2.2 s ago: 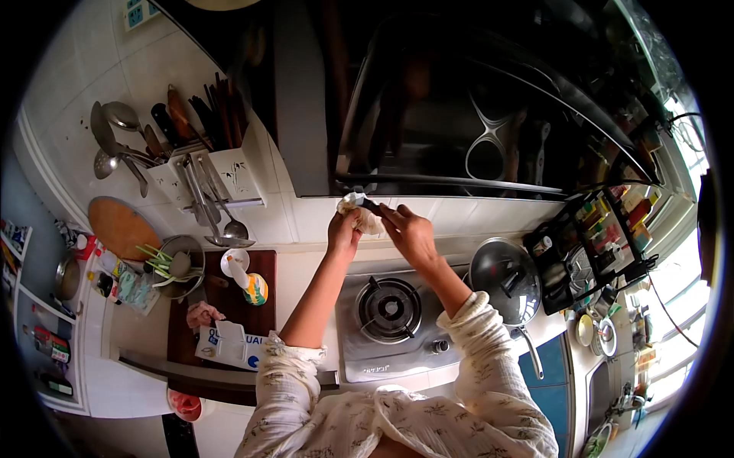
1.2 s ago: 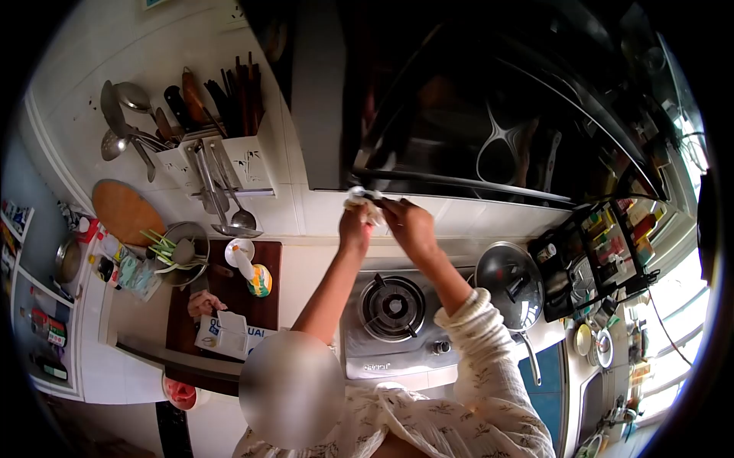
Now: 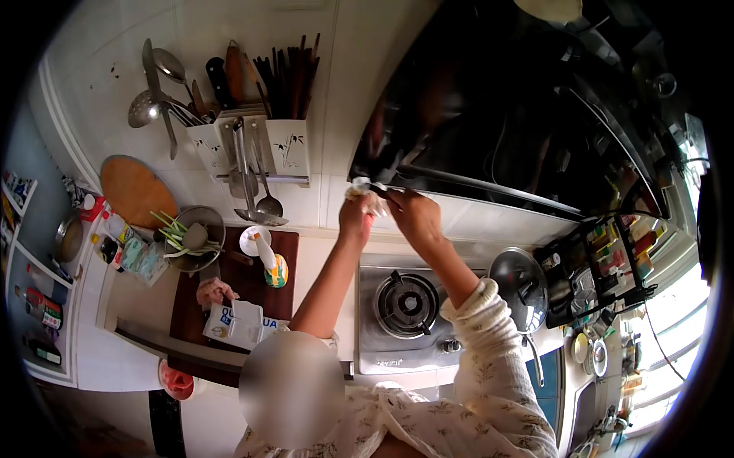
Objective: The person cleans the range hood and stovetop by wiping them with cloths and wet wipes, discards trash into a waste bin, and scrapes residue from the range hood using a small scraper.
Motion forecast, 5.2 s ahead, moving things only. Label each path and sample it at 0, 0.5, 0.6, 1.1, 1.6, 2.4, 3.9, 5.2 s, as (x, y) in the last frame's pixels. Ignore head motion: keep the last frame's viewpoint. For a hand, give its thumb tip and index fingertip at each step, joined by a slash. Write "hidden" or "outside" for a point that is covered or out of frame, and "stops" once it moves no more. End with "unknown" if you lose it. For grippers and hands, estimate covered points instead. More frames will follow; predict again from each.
crumpled white wet wipe: (365, 197) (355, 196) (366, 197) (447, 210) (483, 226) (523, 226) (542, 219) (572, 225)
small red-handled scraper: (382, 194) (373, 192) (384, 193) (472, 208) (520, 233) (551, 244) (565, 231) (591, 234)
left hand: (369, 195)/(365, 183) (363, 196)/(360, 187) (371, 201)/(368, 191) (444, 208)/(439, 198) (483, 225)/(479, 215) (523, 230)/(517, 219) (538, 220)/(535, 216) (571, 224)/(571, 220)
right hand: (393, 200)/(391, 194) (383, 200)/(382, 192) (394, 202)/(393, 195) (479, 216)/(478, 211) (529, 246)/(529, 234) (557, 257)/(557, 246) (567, 239)/(566, 229) (592, 239)/(592, 235)

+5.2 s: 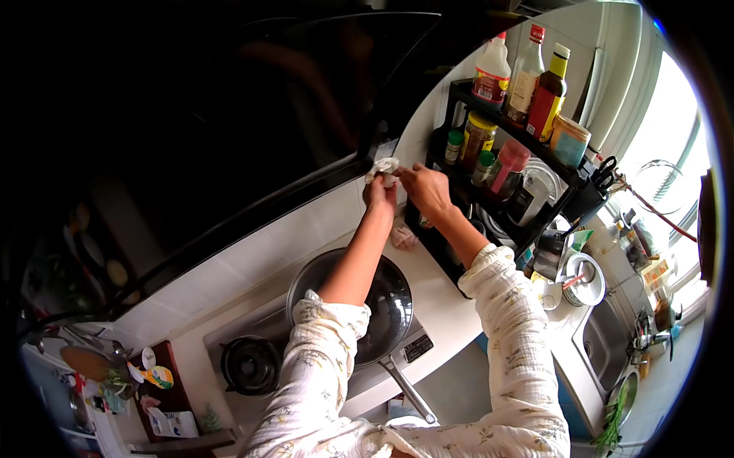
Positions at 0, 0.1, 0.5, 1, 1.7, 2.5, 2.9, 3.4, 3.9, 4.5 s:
crumpled white wet wipe: (384, 171) (386, 169) (360, 181) (305, 210) (384, 170) (245, 242) (196, 277) (231, 312) (295, 244) (325, 210)
small red-handled scraper: (399, 173) (399, 172) (373, 181) (317, 213) (397, 171) (248, 248) (198, 290) (239, 278) (310, 215) (335, 214)
left hand: (378, 173)/(378, 166) (381, 172)/(380, 166) (353, 186)/(352, 176) (299, 216)/(300, 206) (375, 174)/(377, 168) (235, 250)/(238, 240) (192, 288)/(195, 278) (227, 325)/(234, 307) (285, 249)/(287, 234) (323, 211)/(318, 203)
right hand: (406, 179)/(402, 173) (407, 178)/(402, 172) (377, 185)/(375, 181) (323, 218)/(320, 212) (403, 176)/(400, 171) (252, 253)/(251, 245) (213, 298)/(207, 285) (250, 300)/(253, 298) (318, 230)/(321, 217) (352, 226)/(345, 215)

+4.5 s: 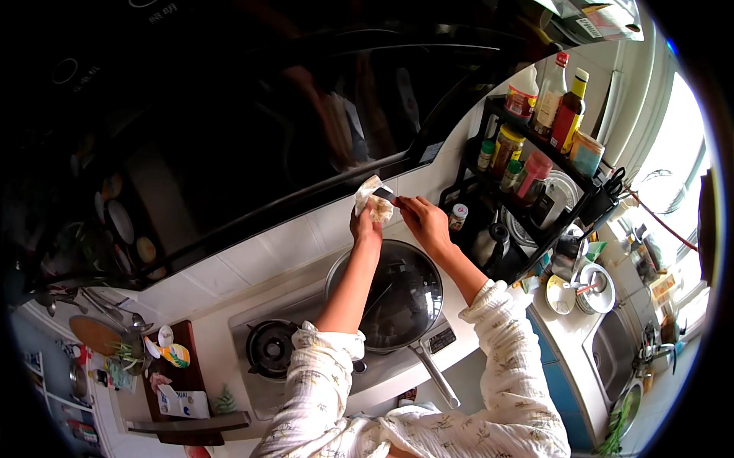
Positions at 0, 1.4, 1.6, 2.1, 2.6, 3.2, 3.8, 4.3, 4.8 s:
crumpled white wet wipe: (373, 200) (361, 202) (379, 196) (348, 209) (357, 206) (430, 175) (369, 207) (324, 264) (302, 276)
small red-handled scraper: (392, 198) (381, 194) (391, 188) (361, 198) (372, 195) (446, 165) (392, 204) (381, 244) (339, 280)
left hand: (371, 201)/(366, 193) (355, 207)/(348, 203) (372, 198)/(365, 194) (339, 216)/(333, 210) (351, 211)/(345, 207) (424, 179)/(412, 175) (364, 217)/(359, 210) (311, 282)/(308, 270) (286, 293)/(286, 290)
right hand: (406, 210)/(401, 200) (388, 198)/(384, 192) (403, 196)/(398, 189) (365, 203)/(362, 197) (376, 199)/(375, 195) (449, 166)/(447, 165) (399, 211)/(395, 202) (388, 257)/(387, 247) (355, 294)/(352, 276)

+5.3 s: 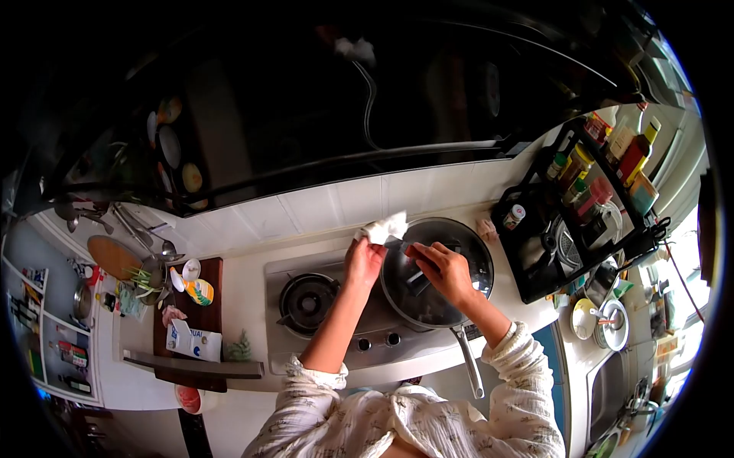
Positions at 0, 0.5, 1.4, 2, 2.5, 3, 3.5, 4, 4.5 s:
crumpled white wet wipe: (383, 229) (367, 181) (230, 209) (219, 212) (290, 193) (340, 184) (410, 174) (492, 164) (490, 165)
small red-handled scraper: (409, 250) (419, 267) (365, 309) (344, 329) (357, 333) (453, 336) (493, 337) (527, 343) (533, 346)
left hand: (366, 231)/(370, 222) (359, 174)/(358, 172) (217, 201)/(219, 191) (209, 204)/(209, 193) (282, 174)/(285, 168) (333, 161)/(335, 153) (398, 157)/(403, 150) (483, 157)/(490, 153) (479, 158)/(487, 153)
right hand: (423, 261)/(419, 246) (434, 282)/(432, 265) (377, 321)/(375, 309) (352, 341)/(351, 330) (364, 348)/(364, 337) (458, 353)/(457, 342) (501, 350)/(498, 341) (529, 358)/(528, 350) (534, 361)/(534, 352)

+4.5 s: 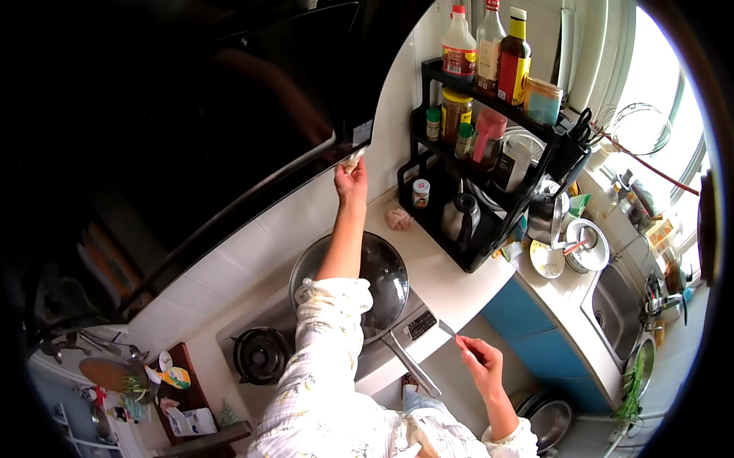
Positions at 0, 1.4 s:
crumpled white wet wipe: (352, 161) outside
small red-handled scraper: (455, 335) (236, 407)
left hand: (338, 161)/(343, 152) outside
right hand: (463, 351)/(460, 342) (245, 413)/(239, 406)

